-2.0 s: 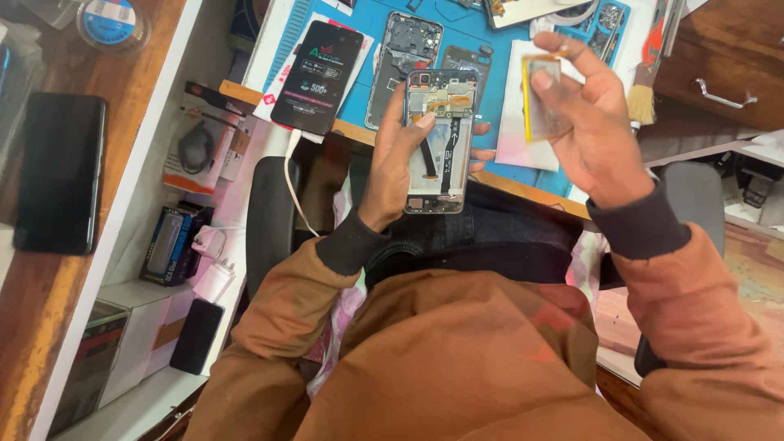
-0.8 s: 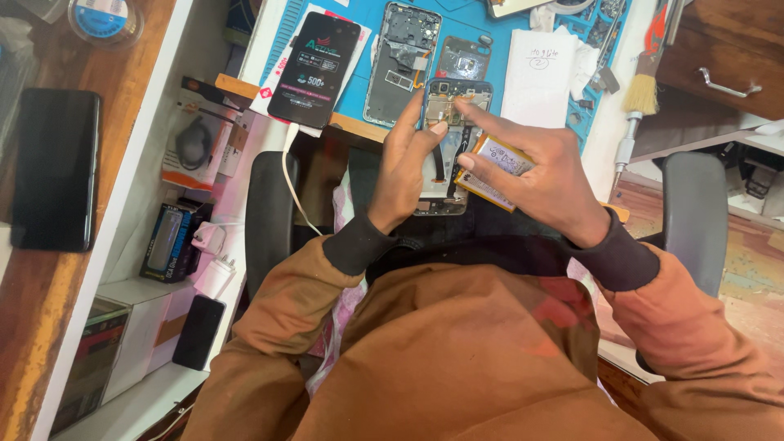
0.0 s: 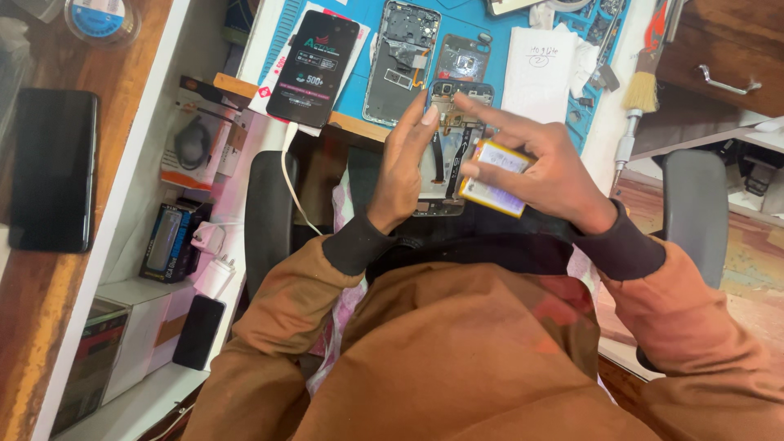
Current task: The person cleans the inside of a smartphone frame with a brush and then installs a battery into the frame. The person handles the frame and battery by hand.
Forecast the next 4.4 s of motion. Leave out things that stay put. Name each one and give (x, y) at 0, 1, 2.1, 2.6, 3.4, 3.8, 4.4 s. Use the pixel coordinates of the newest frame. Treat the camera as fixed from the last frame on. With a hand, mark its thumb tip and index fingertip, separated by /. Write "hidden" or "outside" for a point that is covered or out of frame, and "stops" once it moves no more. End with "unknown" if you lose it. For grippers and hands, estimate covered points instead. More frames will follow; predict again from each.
yellow-edged phone battery: (497, 178) (488, 185) (515, 175) (463, 170) stops
left hand: (427, 114)/(453, 82) (452, 122)/(472, 101) (432, 111)/(450, 96) (414, 118)/(427, 89) (465, 138)/(461, 86) (475, 146)/(470, 85) (479, 142)/(474, 79)
right hand: (469, 165)/(463, 115) (481, 129)/(489, 120) (510, 123)/(500, 98) (474, 167)/(471, 155) (478, 160)/(481, 151) (484, 161)/(488, 151) (482, 152)/(496, 145)

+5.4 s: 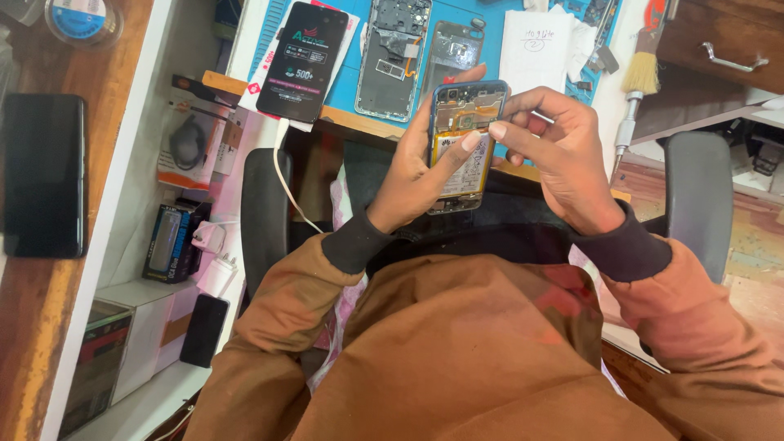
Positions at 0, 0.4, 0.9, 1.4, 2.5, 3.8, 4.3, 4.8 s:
blue opened smartphone frame: (464, 147) (458, 150) (464, 153) (444, 141) (457, 146) (470, 160) (471, 165) (475, 168)
yellow-edged phone battery: (462, 165) (456, 169) (462, 172) (446, 156) hidden (470, 176) (470, 183) (474, 184)
left hand: (477, 137)/(472, 78) (471, 134)/(464, 69) (478, 144)/(475, 87) (435, 107)/(445, 56) (479, 163)/(436, 52) (472, 183)/(463, 59) (468, 201)/(467, 68) (473, 204)/(475, 76)
right hand: (495, 132)/(502, 120) (494, 135)/(499, 122) (490, 137)/(502, 127) (476, 139)/(485, 91) (472, 164)/(470, 112) (493, 160)/(483, 127) (490, 139)/(503, 127) (499, 135)/(512, 123)

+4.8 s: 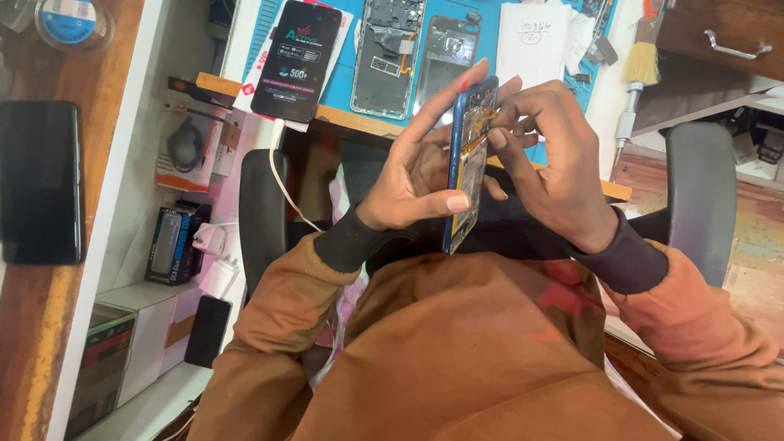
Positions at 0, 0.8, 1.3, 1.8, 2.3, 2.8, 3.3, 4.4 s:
blue opened smartphone frame: (468, 164) (471, 162) (470, 161) (472, 162) (478, 172) (479, 176) (478, 173) (474, 166)
left hand: (467, 201)/(467, 71) (468, 194)/(464, 73) (470, 198)/(465, 75) (475, 203)/(472, 74) (479, 202)/(484, 85) (483, 202)/(490, 86) (479, 199)/(485, 86) (479, 191)/(479, 79)
right hand: (493, 130)/(505, 117) (507, 126)/(525, 120) (478, 170)/(477, 150) (477, 162)/(484, 141) (485, 151)/(498, 139) (492, 148)/(502, 131) (487, 146)/(504, 136) (495, 156)/(488, 130)

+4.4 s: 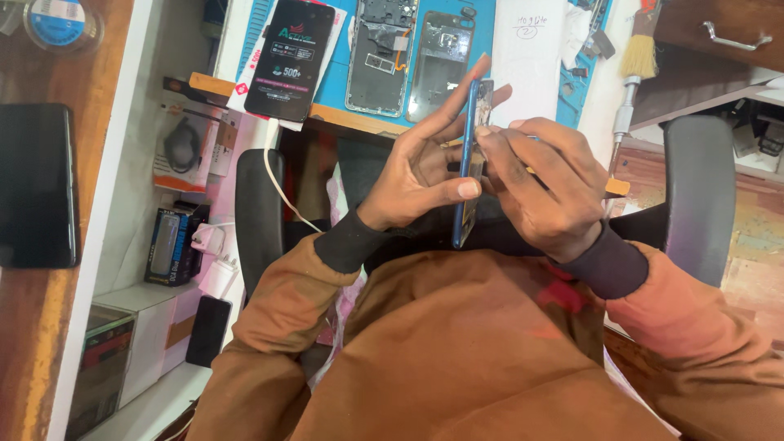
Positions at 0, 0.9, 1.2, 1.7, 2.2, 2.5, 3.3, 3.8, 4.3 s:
left hand: (477, 189)/(477, 75) (475, 193)/(459, 69) (476, 196)/(463, 67) (481, 201)/(474, 69) (467, 195)/(464, 66) (472, 195)/(461, 68) (480, 197)/(465, 65) (447, 186)/(443, 51) (449, 190)/(447, 52)

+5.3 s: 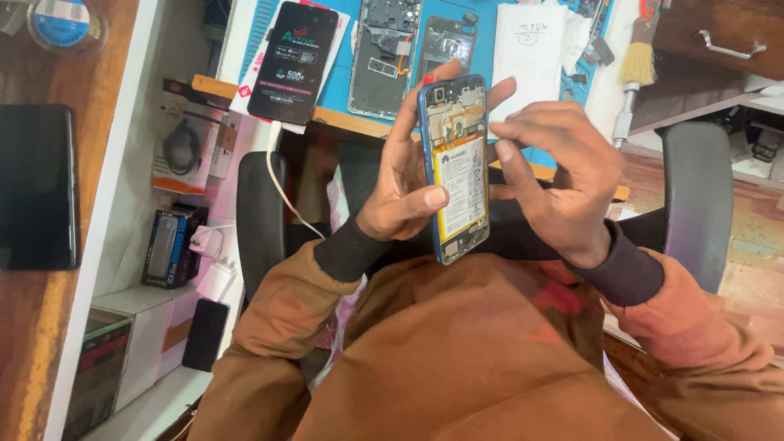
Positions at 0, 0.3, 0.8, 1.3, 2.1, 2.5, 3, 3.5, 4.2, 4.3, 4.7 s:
blue opened smartphone frame: (457, 169) (461, 163) (469, 160) (470, 163) (471, 166) (472, 168) (475, 173) stops
yellow-edged phone battery: (461, 187) (465, 182) (470, 182) (473, 182) (476, 182) (476, 184) (478, 187) (480, 190) (481, 187) (479, 196) (468, 197)
left hand: (444, 194)/(451, 59) (459, 195)/(448, 63) (487, 210)/(461, 72) (482, 209)/(462, 71) (479, 202)/(464, 73) (481, 203)/(465, 76) (485, 206)/(473, 79) (487, 208)/(476, 84) (489, 203)/(476, 80) (481, 194)/(479, 81) (464, 159)/(488, 81)
right hand: (499, 139)/(501, 118) (489, 168)/(490, 142) (494, 182)/(490, 153) (492, 176)/(477, 145) (493, 163)/(485, 136) (493, 163)/(492, 141) (487, 163)/(498, 144) (493, 165)/(496, 147) (511, 177)/(493, 151) (495, 166)/(493, 142) (491, 165)/(489, 111)

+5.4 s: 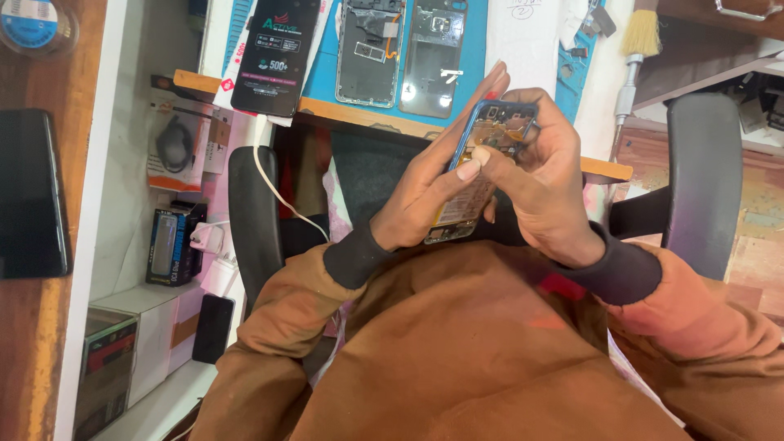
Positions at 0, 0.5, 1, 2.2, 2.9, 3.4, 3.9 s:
blue opened smartphone frame: (479, 172) (476, 155) (471, 157) (461, 128) (463, 139) (449, 145) (447, 143)
yellow-edged phone battery: (464, 196) (468, 173) (464, 175) (465, 149) hidden hidden hidden
left hand: (479, 158)/(491, 86) (452, 128)/(461, 93) (450, 133)/(456, 95) (415, 111)/(424, 59) (498, 212)/(440, 59) (490, 211)/(442, 66) (493, 207)/(444, 66)
right hand: (479, 152)/(497, 107) (483, 129)/(486, 78) (477, 132)/(482, 78) (445, 174)/(447, 110) (487, 130)/(476, 111) (478, 137)/(466, 118) (480, 136)/(463, 118)

